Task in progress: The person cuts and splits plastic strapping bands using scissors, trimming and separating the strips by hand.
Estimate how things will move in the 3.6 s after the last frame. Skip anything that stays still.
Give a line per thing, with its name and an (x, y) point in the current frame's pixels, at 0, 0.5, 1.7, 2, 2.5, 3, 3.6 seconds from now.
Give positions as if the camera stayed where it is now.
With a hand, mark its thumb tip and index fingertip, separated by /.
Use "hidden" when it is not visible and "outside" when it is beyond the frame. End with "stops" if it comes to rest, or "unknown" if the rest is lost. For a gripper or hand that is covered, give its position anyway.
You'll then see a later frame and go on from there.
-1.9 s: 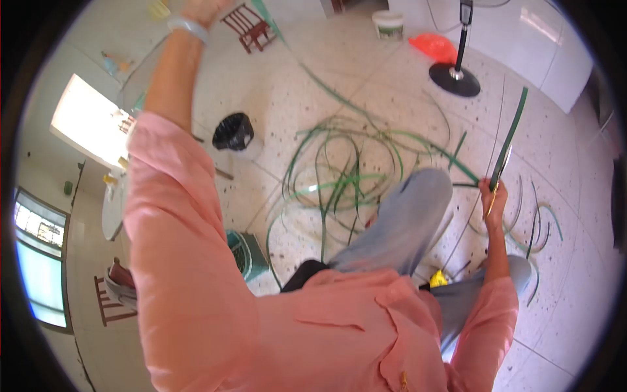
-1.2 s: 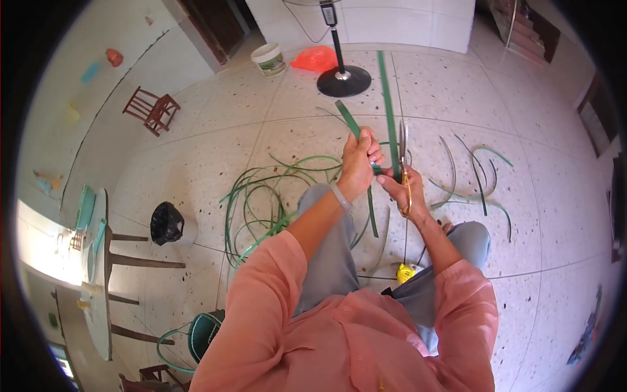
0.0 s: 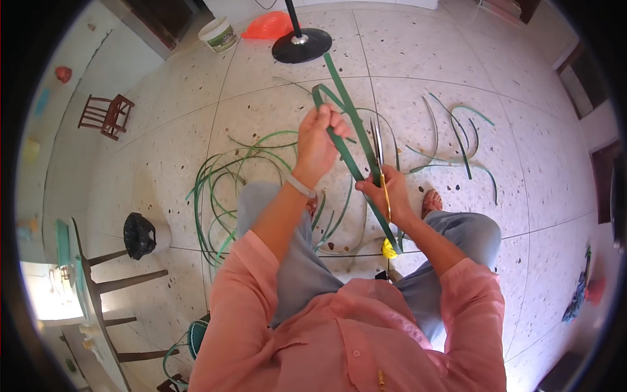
gold-handled scissors: (382, 176) (385, 249) (383, 158) (381, 161) (379, 158) (422, 116) (432, 120)
short straight dark green strap: (353, 118) (357, 224) (374, 114) (369, 116) (374, 108) (412, 118) (421, 123)
long dark green strapping band: (348, 159) (275, 162) (353, 188) (353, 192) (354, 193) (355, 203) (355, 202)
left hand: (324, 105)/(330, 109) (211, 103)/(220, 103) (339, 118)/(349, 115) (343, 125)/(347, 120) (340, 117)/(344, 115) (384, 157)/(390, 157) (387, 151)/(395, 160)
right hand: (358, 187)/(369, 186) (382, 258)/(389, 251) (350, 173)/(360, 170) (351, 176)/(360, 172) (350, 168)/(359, 165) (395, 115)/(398, 121) (405, 116)/(409, 119)

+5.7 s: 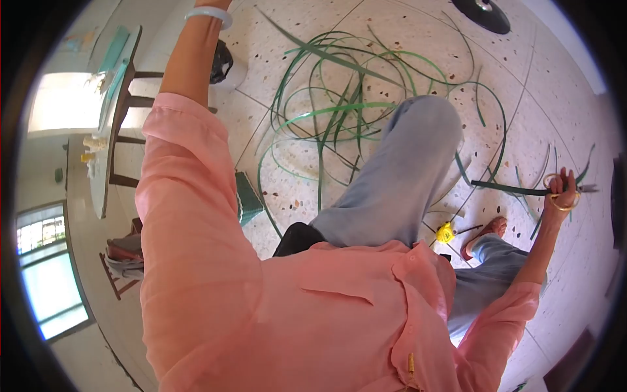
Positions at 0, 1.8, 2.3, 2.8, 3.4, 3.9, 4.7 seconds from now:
gold-handled scissors: hidden (534, 176) (554, 191) (579, 213) (593, 228) (598, 211) (549, 182)
short straight dark green strap: hidden (523, 184) (536, 194) (551, 210) (580, 214) hidden (548, 144)
long green strapping band: hidden (288, 110) (353, 79) (515, 44) (516, 132) (580, 207) (522, 143)

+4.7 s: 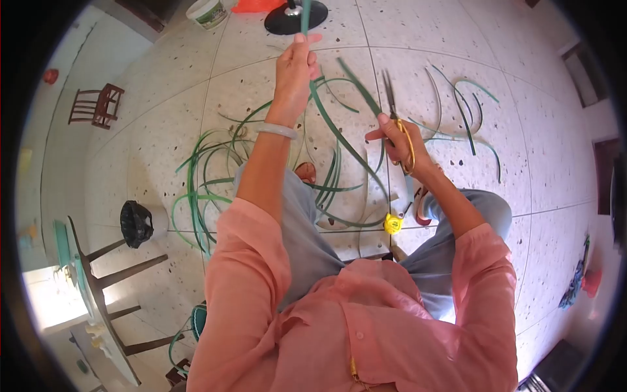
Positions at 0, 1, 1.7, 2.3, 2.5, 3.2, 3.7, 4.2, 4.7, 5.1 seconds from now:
gold-handled scissors: (398, 122) (381, 158) (428, 124) (420, 131) (419, 131) (432, 104) (448, 96) (451, 94) (474, 90) (443, 94)
short straight dark green strap: (365, 95) (319, 58) (376, 125) (372, 129) (371, 130) (367, 118) (381, 121) (387, 120) (383, 107) (398, 105)
long green strapping band: (333, 127) (327, 120) (333, 177) (321, 179) (320, 180) (316, 181) (335, 178) (336, 175) (331, 154) (350, 150)
left hand: (308, 40)/(322, 47) (315, 37)/(328, 42) (371, 127)/(366, 136) (369, 127)/(363, 137) (367, 129)/(363, 140) (369, 119)/(362, 133) (382, 124)/(376, 140) (384, 129)/(377, 142) (376, 115)/(368, 133) (405, 105)/(395, 123)
right hand: (376, 120)/(377, 146) (360, 153)/(363, 154) (414, 122)/(426, 139) (409, 129)/(419, 145) (407, 130)/(417, 143) (407, 108)/(408, 118) (420, 94)/(421, 99) (422, 95)/(420, 99) (455, 69)/(452, 75) (424, 74)/(420, 80)

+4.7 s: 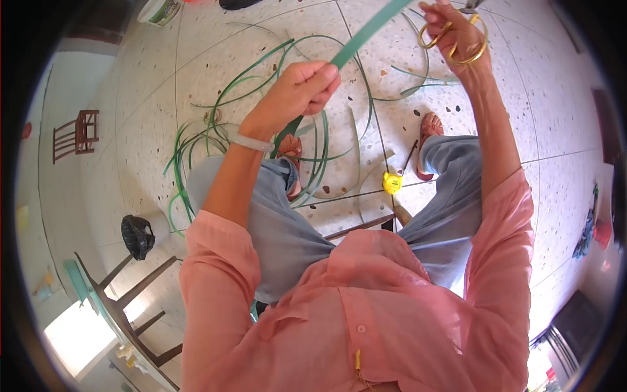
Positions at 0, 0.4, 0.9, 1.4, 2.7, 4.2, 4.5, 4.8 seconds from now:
gold-handled scissors: (462, 22) (423, 30) (513, 48) (473, 57) (347, 89) (426, 58) (418, 62) (432, 51)
short straight dark green strap: (345, 57) (366, 51) (396, 52) (318, 15) (334, 50) (358, 55) (356, 74) (344, 59)
long green strapping band: (289, 129) (305, 119) (280, 125) (274, 97) (296, 91) (330, 145) stops
cut length of green strap: hidden hidden hidden hidden hidden (336, 81) (343, 102) (384, 69)
left hand: (337, 69)/(332, 93) (373, 49)/(365, 73) (349, 84)/(329, 102) (316, 32)/(311, 52) (379, 6)/(373, 24) (367, 56)/(360, 70) (357, 93)/(349, 103) (343, 79)/(347, 89)
right hand: outside/(429, 6) (393, 9)/(389, 18) (505, 25)/(498, 24) (459, 35)/(456, 65) (328, 91)/(357, 100) (408, 27)/(405, 41) (392, 41)/(393, 50) (401, 43)/(403, 48)

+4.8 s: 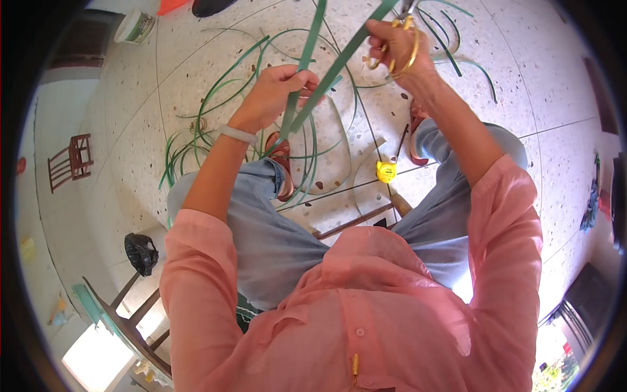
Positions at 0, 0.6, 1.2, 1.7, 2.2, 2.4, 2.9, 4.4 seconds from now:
gold-handled scissors: (404, 27) (506, 200) (531, 195) (492, 35) (497, 24) (505, 22) (499, 19) (357, 37)
short straight dark green strap: (309, 51) (303, 112) (298, 23) (489, 9) (450, 20) (455, 27) (457, 23) (312, 84)
cut length of green strap: (348, 54) (514, 185) (473, 243) hidden hidden hidden hidden hidden
curved green strap with tapered end: hidden hidden (272, 47) outside (397, 10) (458, 29) (449, 39) (328, 117)
left hand: (310, 72)/(317, 82) (269, 136)/(265, 136) (274, 82)/(270, 82) (355, 81)/(347, 76) (340, 100)/(335, 96) (344, 100)/(346, 95) (307, 115)/(304, 106) (297, 6)/(311, 26)
right hand: (368, 23)/(372, 29) (505, 196)/(504, 202) (522, 186)/(520, 186) (466, 11)/(452, 11) (469, 6)/(460, 15) (478, 8)/(475, 10) (476, 5)/(467, 7) (326, 33)/(332, 48)

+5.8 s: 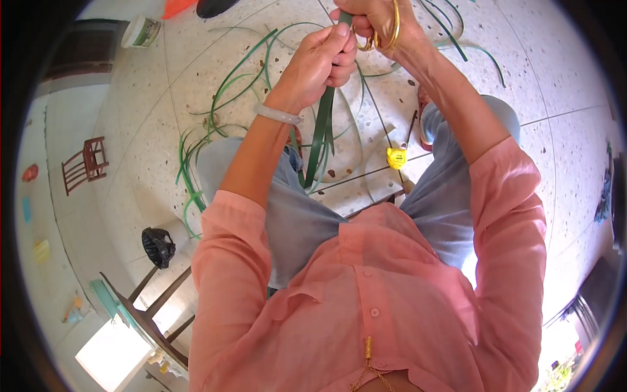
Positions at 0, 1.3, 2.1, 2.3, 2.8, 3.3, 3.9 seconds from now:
gold-handled scissors: (382, 20) outside (323, 96) (316, 94) (322, 92) (326, 89) (323, 83)
short straight dark green strap: (330, 96) (374, 53) (271, 71) (282, 73) (289, 73) stops
curved green strap with tapered end: (319, 132) (348, 80) (271, 96) (279, 97) (285, 101) (284, 102) (286, 96)
left hand: (344, 26)/(342, 52) (320, 102)/(326, 120) (270, 23)/(277, 28) (285, 23)/(292, 29) (293, 24)/(300, 32) (293, 22)/(301, 30) (293, 16)/(299, 25)
right hand: outside/(348, 8) outside (308, 110)/(344, 101) (305, 107)/(340, 98) (309, 106)/(345, 98) (328, 91)/(338, 92) (318, 87)/(336, 85)

